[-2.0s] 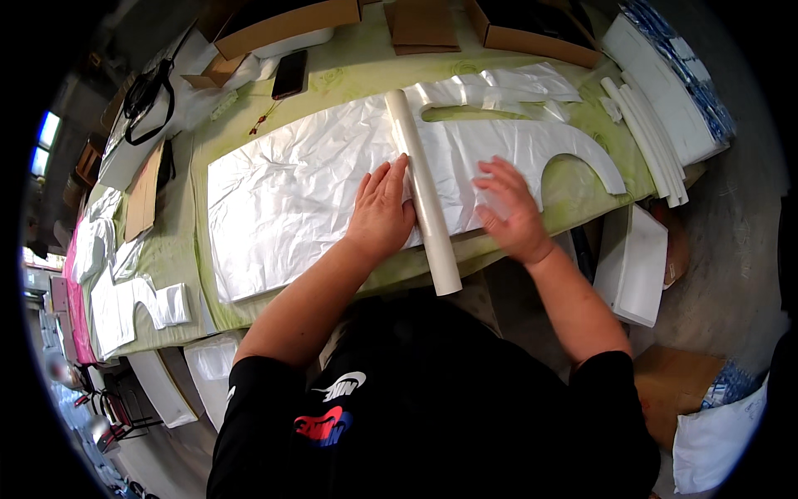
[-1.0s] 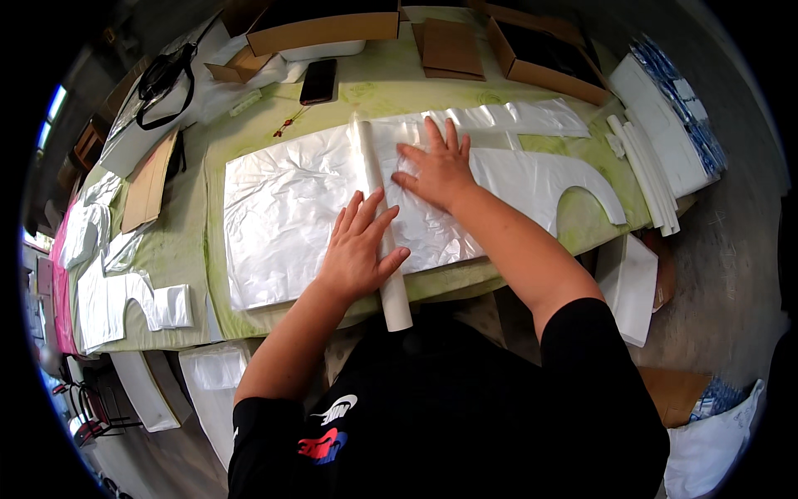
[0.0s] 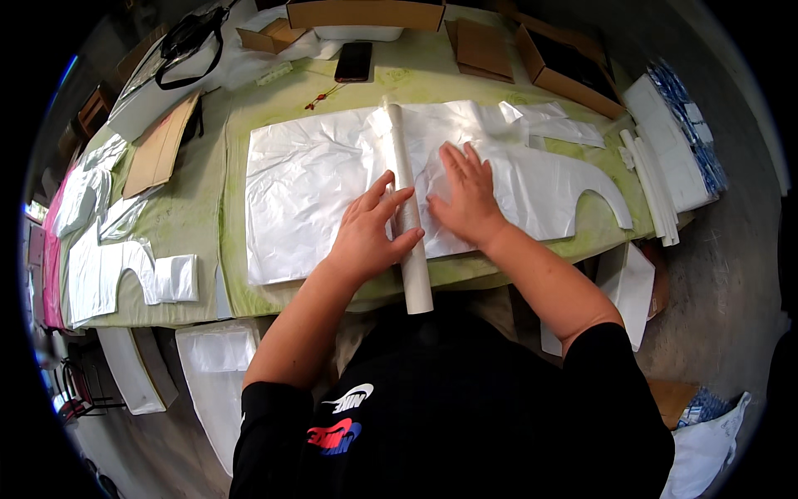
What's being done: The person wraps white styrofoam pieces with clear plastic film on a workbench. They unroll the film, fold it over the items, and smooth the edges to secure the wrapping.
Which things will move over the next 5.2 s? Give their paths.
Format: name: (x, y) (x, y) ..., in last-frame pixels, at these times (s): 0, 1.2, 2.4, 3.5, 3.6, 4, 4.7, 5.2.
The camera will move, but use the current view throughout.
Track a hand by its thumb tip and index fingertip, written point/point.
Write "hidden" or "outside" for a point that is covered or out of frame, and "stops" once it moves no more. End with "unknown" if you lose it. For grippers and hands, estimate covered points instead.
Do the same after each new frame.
cream plastic tube: (407, 207) (393, 207) (342, 208) (280, 225) (283, 223) (280, 223) stops
thin white plastic apron: (380, 168) (369, 146) (327, 156) (299, 177) (305, 174) (313, 166) (311, 165) (332, 154)
left hand: (412, 234)/(405, 191) (404, 190)/(413, 175) (347, 208)/(360, 193) (286, 253)/(286, 201) stops
right hand: (435, 195)/(443, 151) (383, 243)/(365, 228) (331, 287)/(323, 283) (493, 132)/(494, 114) (499, 128)/(498, 114) (492, 137)/(481, 95) (504, 121)/(481, 93) (573, 125)/(565, 110)

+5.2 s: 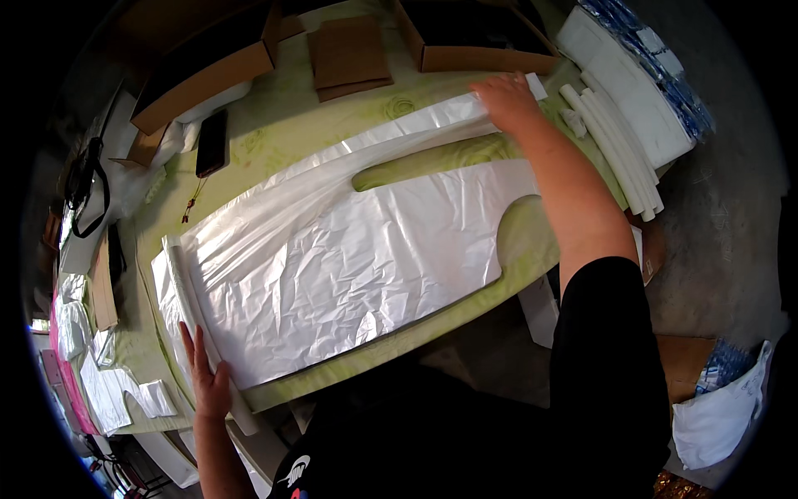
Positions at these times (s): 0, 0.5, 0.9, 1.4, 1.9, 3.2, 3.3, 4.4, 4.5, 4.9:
cream plastic tube: (199, 339) (207, 341) (204, 348) (200, 352) (175, 362) (283, 366) (288, 366) (486, 381) (488, 371) (327, 339)
thin white plastic apron: (199, 287) (194, 309) (198, 313) (200, 305) (167, 315) (285, 306) (287, 303) (307, 281) (305, 297) (315, 342)
left hand: (218, 366)/(199, 325) (225, 365)/(203, 323) (230, 359)/(210, 321) (239, 353)/(217, 318) (212, 355)/(185, 325) (232, 246)/(223, 225) (225, 241)/(216, 221) (241, 243)/(223, 227) (254, 264)/(226, 237) (323, 376)/(338, 344)
right hand: (490, 103)/(475, 86) (549, 99)/(541, 77) (305, 282)/(280, 262) (221, 277)/(212, 252) (256, 371)/(239, 364) (362, 390)/(339, 336) (367, 391)/(344, 337) (543, 415)/(536, 387) (544, 409)/(539, 381) (444, 331)/(426, 295)

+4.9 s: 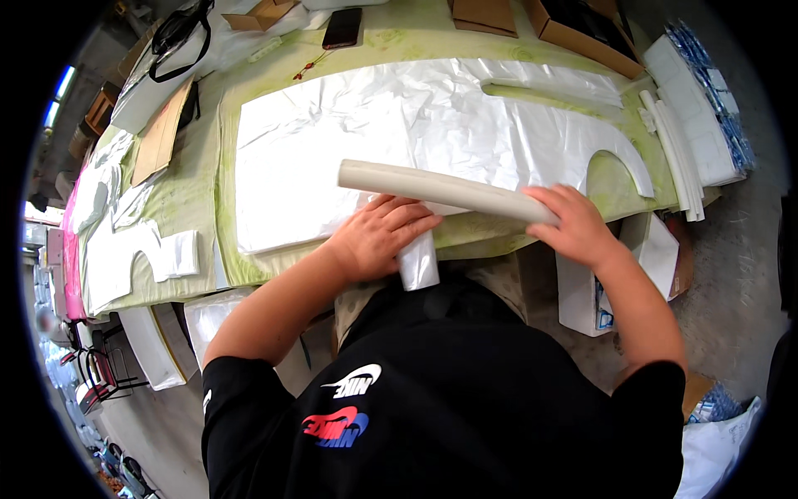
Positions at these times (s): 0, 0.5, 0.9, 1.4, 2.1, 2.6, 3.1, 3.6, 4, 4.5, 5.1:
cream plastic tube: (449, 190) (484, 105) stops
thin white plastic apron: (409, 212) (403, 183) (399, 172) (396, 166) (421, 225) (414, 186) (403, 174) (410, 206) (417, 222) (406, 201) (406, 178)
left hand: (401, 253)/(435, 217) (404, 256)/(444, 229) (404, 219)/(372, 155) (391, 197)/(384, 150) (403, 227)/(415, 186) (397, 217)/(390, 185) (398, 222)/(392, 195) (386, 202)/(392, 170) (392, 215)/(401, 187) (399, 211)/(397, 205) (414, 203)/(395, 160)
right hand: (535, 231)/(528, 193) (479, 216)/(459, 180) (422, 196)/(424, 189) (409, 178)/(422, 182) (426, 232)/(404, 212) (421, 202)/(422, 196) (412, 197)/(430, 198) (431, 201)/(422, 196) (437, 209)/(417, 202) (425, 204)/(427, 202) (420, 164)/(433, 176)

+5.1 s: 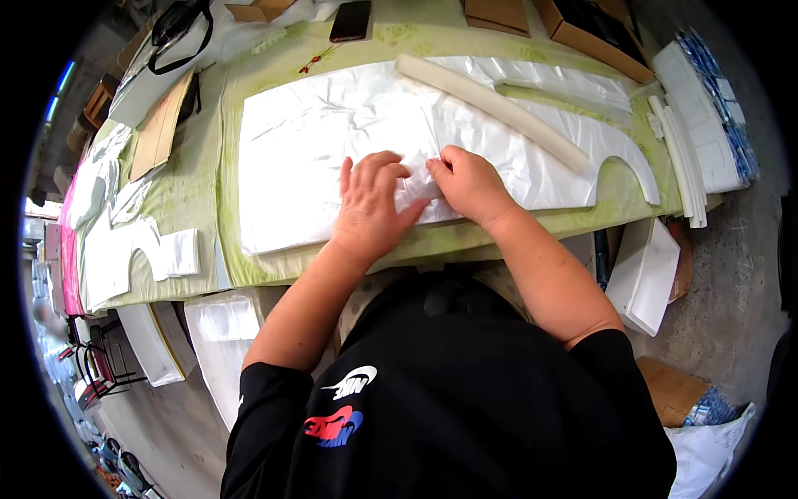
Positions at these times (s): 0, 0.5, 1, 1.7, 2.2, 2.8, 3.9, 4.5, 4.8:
thin white plastic apron: (416, 177) (433, 194) (437, 221) (451, 200) (453, 181) (458, 182) (413, 266) (174, 251) (180, 249)
left hand: (424, 204)/(406, 159) (435, 236)/(429, 170) (410, 229)/(441, 198) (423, 209)/(435, 202) (438, 187)/(423, 187) (459, 204)/(458, 158) (407, 258)/(409, 245) (160, 248)/(152, 238) (160, 245)/(155, 237)
right hand: (431, 164)/(443, 175) (447, 210)/(455, 186) (450, 246)/(455, 223) (467, 239)/(464, 219) (469, 191)/(477, 198) (469, 186)/(474, 169) (418, 251)/(412, 228) (394, 243)/(387, 232) (394, 245)/(386, 237)

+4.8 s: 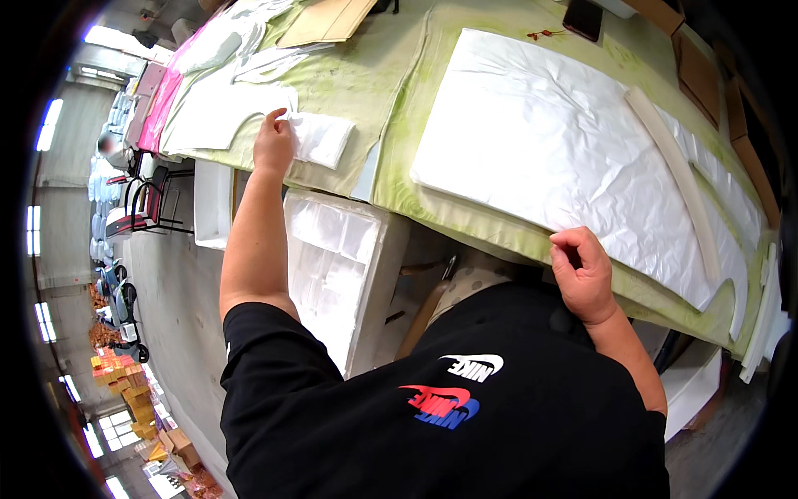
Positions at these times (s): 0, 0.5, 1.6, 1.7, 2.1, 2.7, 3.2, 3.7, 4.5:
cream plastic tube: (682, 177) (682, 177) (454, 77) (434, 75) (386, 78) stops
thin white plastic apron: (307, 135) (326, 141) stops
thin white plastic apron: (580, 158) (580, 158) (580, 158) (580, 158) (571, 127) (574, 140) (587, 145) stops
left hand: (286, 122)/(283, 111) (342, 129)/(334, 102) (463, 183)/(473, 152) (466, 187)/(473, 158) (470, 190)/(473, 158) (460, 156)/(435, 118) (462, 163)/(430, 117) (466, 167)/(433, 117) (490, 178)/(462, 126)
right hand: (557, 251)/(556, 241) (678, 233)/(694, 210) (455, 96)/(464, 65) (422, 92)/(437, 63) (426, 105)/(439, 65) (466, 120)/(489, 105) (490, 128)/(490, 123) (499, 123)/(492, 122) (498, 130)/(494, 125)

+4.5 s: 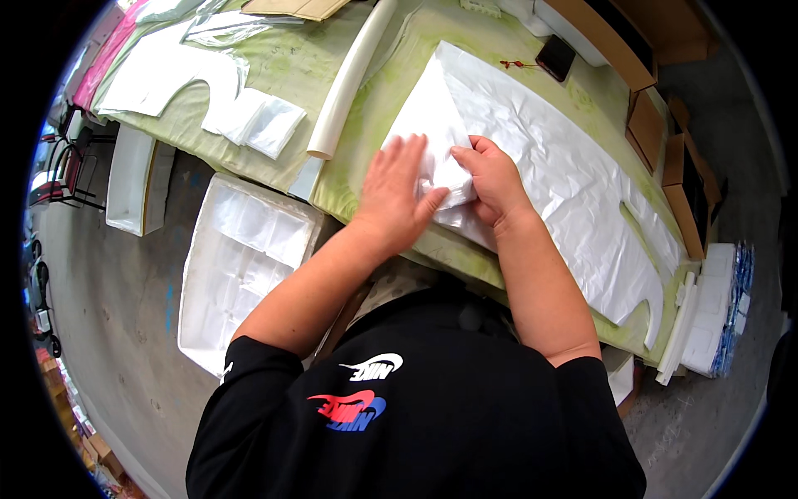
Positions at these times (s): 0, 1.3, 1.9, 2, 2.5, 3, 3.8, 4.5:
thin white plastic apron: (536, 172) (536, 178) (561, 188) (565, 210) (569, 216) (644, 234) (628, 260) (676, 295)
left hand: (434, 192)/(418, 137) (407, 174)/(412, 131) (441, 186)/(436, 147) (466, 190)/(460, 153) (538, 194)/(519, 170) (632, 224)/(629, 195) (624, 247)/(610, 244) (681, 309)/(690, 290)
right hand: (453, 147)/(448, 140) (440, 158)/(442, 141) (580, 221)/(584, 202) (596, 249)/(599, 234) (580, 262)/(606, 239) (561, 282)/(625, 260) (621, 303)/(616, 288) (638, 360)/(636, 337)

